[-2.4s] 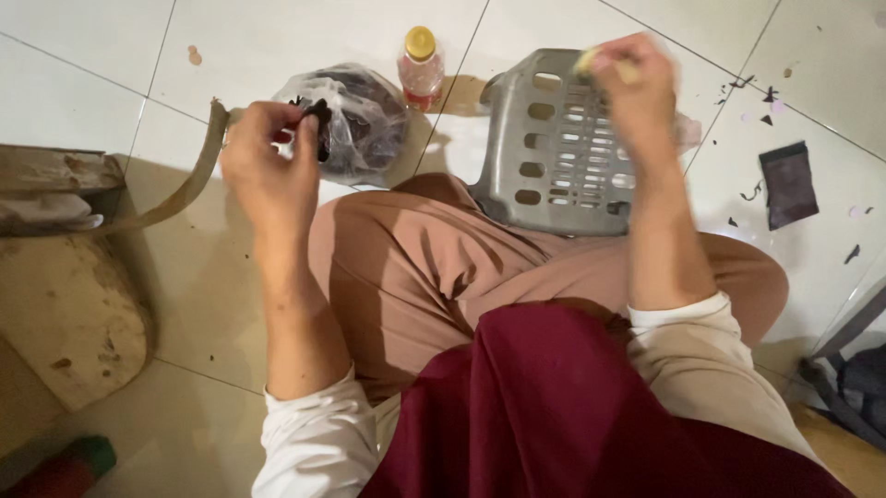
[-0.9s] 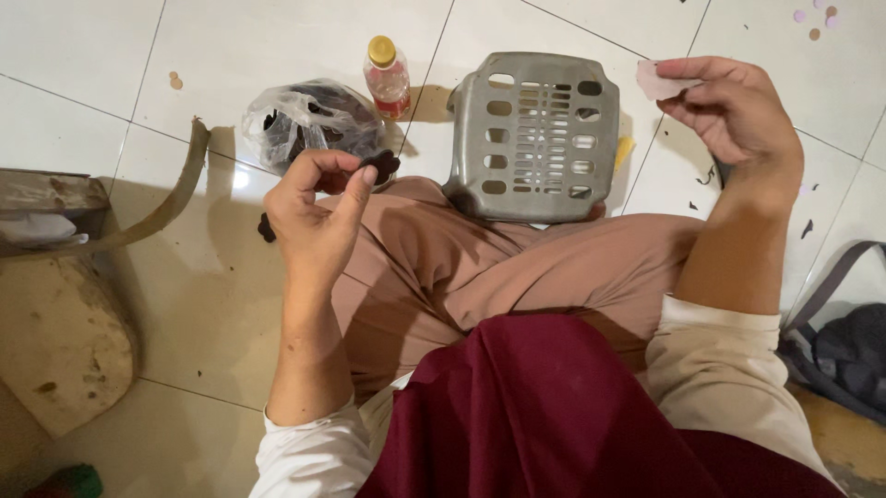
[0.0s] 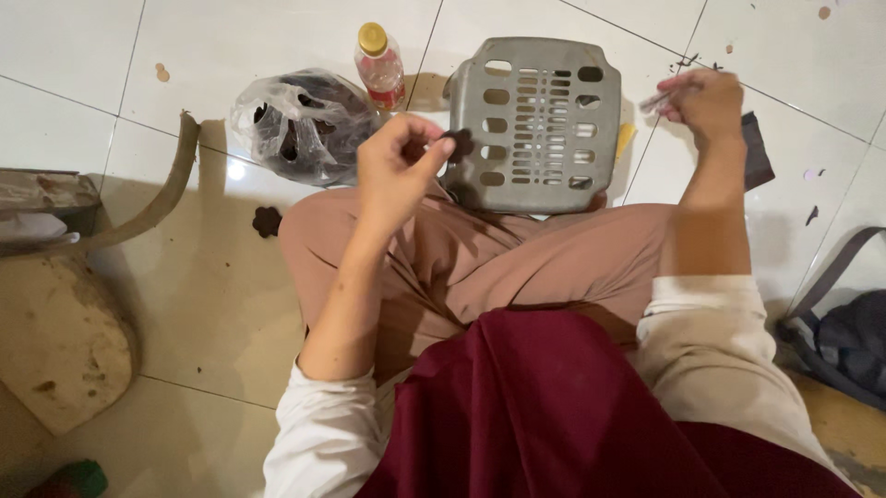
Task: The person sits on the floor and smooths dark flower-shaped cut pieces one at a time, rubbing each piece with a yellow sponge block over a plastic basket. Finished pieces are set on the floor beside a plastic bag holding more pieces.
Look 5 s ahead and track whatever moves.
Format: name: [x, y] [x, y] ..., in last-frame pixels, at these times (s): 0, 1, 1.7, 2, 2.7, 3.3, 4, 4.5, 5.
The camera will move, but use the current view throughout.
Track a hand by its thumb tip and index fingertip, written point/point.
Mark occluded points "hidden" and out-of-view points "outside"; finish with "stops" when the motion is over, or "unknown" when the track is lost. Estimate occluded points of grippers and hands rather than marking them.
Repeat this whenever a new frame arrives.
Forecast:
yellow sponge block: [626, 136] [627, 50] [483, 127] [491, 125] [493, 132] [499, 114] [502, 114] [495, 105] [510, 87]
dark flower-shaped piece: [458, 144] [497, 112] [500, 120] [499, 120] [500, 124] [494, 123] [497, 127] [497, 125] [505, 107]
pale pink scrap of sheet: [662, 100] hidden [639, 78] stops
left hand: [448, 142]/[438, 137] [485, 103]/[474, 106] [492, 119]/[465, 86] [493, 118]/[466, 84] [493, 117]/[467, 84] [493, 118]/[466, 82] [494, 123]/[466, 87] [494, 120]/[466, 84] [500, 100]/[468, 62]
right hand: [670, 88]/[658, 77] [628, 70]/[643, 47] [495, 145]/[494, 130] [504, 137]/[505, 128] [497, 144]/[505, 133] [501, 120]/[503, 115] [507, 124]/[509, 119] [500, 109]/[501, 103] [516, 91]/[522, 91]

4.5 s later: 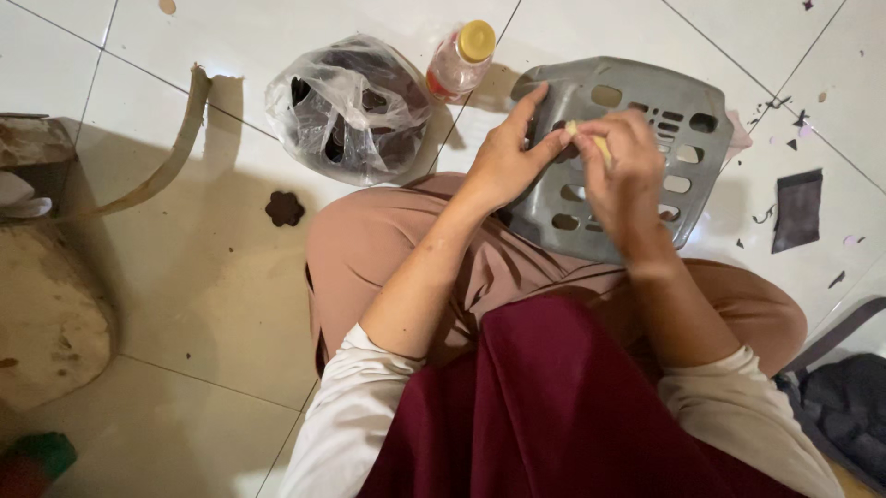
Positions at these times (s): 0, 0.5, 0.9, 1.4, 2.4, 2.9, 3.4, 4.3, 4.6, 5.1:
yellow sponge block: [590, 140] [606, 109] [588, 106] [571, 103] [593, 135] [575, 132] [597, 127] [599, 123] [626, 108] [663, 84]
left hand: [566, 136]/[541, 83] [580, 117]/[549, 57] [584, 119]/[550, 44] [580, 128]/[550, 45] [569, 154]/[554, 71] [571, 161]/[554, 75] [576, 160]/[558, 71] [574, 164]/[556, 77] [583, 156]/[557, 68] [486, 86]/[419, 31]
right hand: [581, 131]/[586, 126] [598, 109]/[604, 109] [588, 115]/[592, 112] [588, 117]/[588, 114] [575, 129]/[580, 125] [568, 145]/[570, 141] [590, 127]/[590, 131] [589, 121]/[587, 125] [621, 101]/[622, 99] [689, 71]/[686, 64]

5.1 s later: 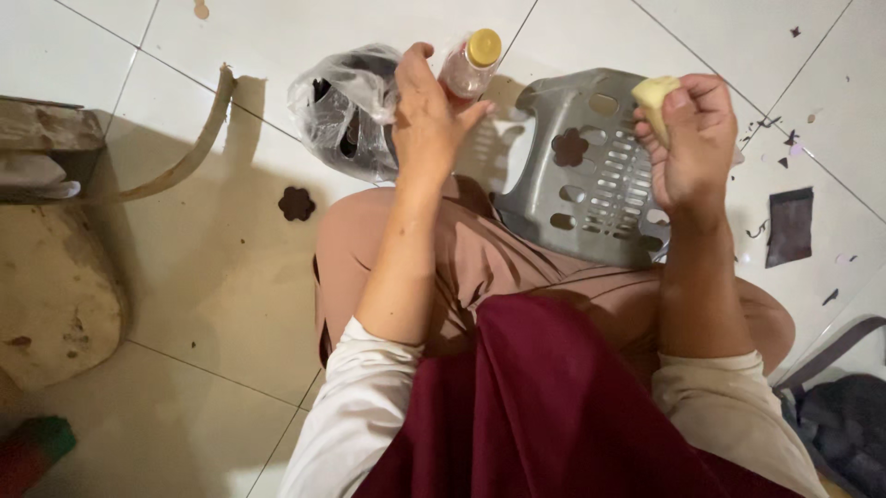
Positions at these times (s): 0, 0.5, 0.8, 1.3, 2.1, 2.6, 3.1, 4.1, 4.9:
yellow sponge block: [655, 105] [630, 109] [624, 126] [617, 131] [599, 146] [587, 145] [580, 139] [589, 148] [584, 162]
plastic bottle with yellow cap and red label: [468, 68] [506, 62] [503, 62] [498, 71] [470, 53] [470, 60] stops
left hand: [488, 103]/[426, 50] [519, 94]/[529, 45] [523, 76]/[552, 59] [561, 90]/[575, 81] [499, 69]/[455, 21] [479, 89]/[429, 48] [558, 143]/[545, 93] [559, 145]/[553, 95] [561, 143]/[554, 94]
right hand: [679, 93]/[676, 87] [623, 114]/[634, 84] [611, 120]/[615, 96] [602, 127]/[606, 101] [593, 148]/[586, 131] [577, 161]/[577, 134] [578, 149]/[580, 136] [582, 145]/[591, 132] [574, 156]/[582, 148]

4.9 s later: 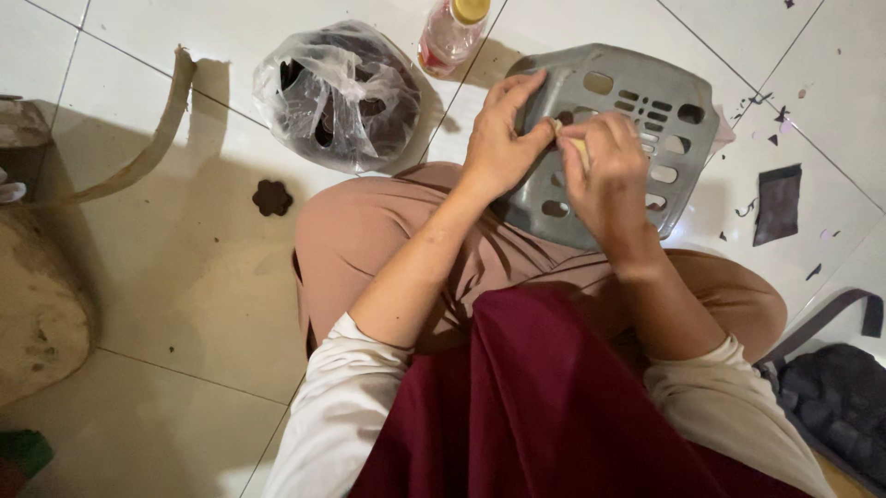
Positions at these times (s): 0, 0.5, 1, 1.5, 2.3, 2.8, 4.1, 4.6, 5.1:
yellow sponge block: [574, 144] [580, 134] [570, 150] [585, 135] [569, 110] [574, 110] [629, 134] [585, 141] [585, 133]
left hand: [550, 123]/[542, 71] [549, 124]/[542, 71] [551, 122]/[541, 69] [548, 124]/[541, 72] [549, 128]/[541, 75] [550, 130]/[542, 76] [549, 136]/[577, 114] [553, 136]/[548, 121] [549, 131]/[540, 123]
right hand: [564, 138]/[572, 129] [569, 131]/[579, 126] [562, 135]/[571, 134] [575, 129]/[582, 128] [577, 116]/[572, 110] [579, 118]/[574, 117] [620, 127]/[624, 127] [571, 137]/[582, 132] [575, 127]/[581, 123]

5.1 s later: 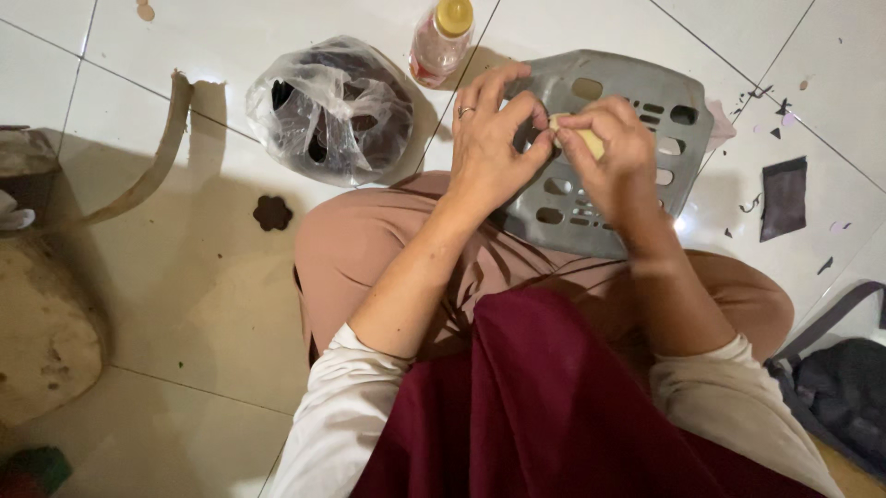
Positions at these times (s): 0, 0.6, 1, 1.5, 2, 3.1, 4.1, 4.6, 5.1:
yellow sponge block: [580, 137] [592, 129] [586, 162] [579, 144] [580, 137] [592, 154] [571, 160] [570, 160] [573, 148]
left hand: [544, 137]/[534, 128] [551, 133]/[542, 119] [550, 131]/[550, 113] [549, 127]/[535, 121] [549, 126]/[533, 122] [540, 117]/[521, 118] stops
right hand: [569, 131]/[575, 127] [583, 120]/[591, 116] [577, 155]/[584, 153] [568, 138]/[579, 135] [565, 124]/[573, 124] [580, 142]/[586, 143] [554, 151]/[564, 146] [553, 151]/[564, 148] [559, 139]/[570, 134]

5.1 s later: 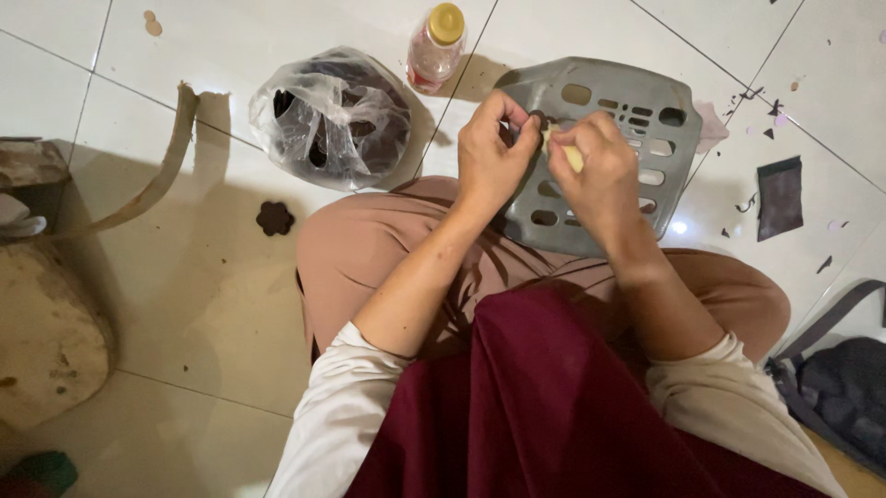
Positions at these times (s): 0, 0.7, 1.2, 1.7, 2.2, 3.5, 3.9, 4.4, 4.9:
yellow sponge block: [568, 152] [598, 125] [565, 142] [556, 160] [539, 162] [553, 174] [550, 146] [599, 128] [552, 141]
dark flower-shaped piece: [539, 125] [556, 120] [542, 132] [546, 130] [548, 133] [546, 133] [544, 131] stops
left hand: [535, 118]/[516, 124] [546, 137]/[546, 123] [532, 132]/[509, 89] [535, 130]/[519, 80] [534, 129]/[520, 82] [534, 129]/[523, 81] [532, 129]/[519, 114] [528, 118]/[529, 103] [532, 135]/[531, 109]
right hand: [554, 143]/[564, 139] [613, 117]/[606, 114] [549, 142]/[557, 131] [545, 150]/[551, 145] [534, 172]/[539, 164] [540, 172]/[544, 170] [546, 158]/[555, 154] [589, 123]/[593, 112] [547, 150]/[552, 144]

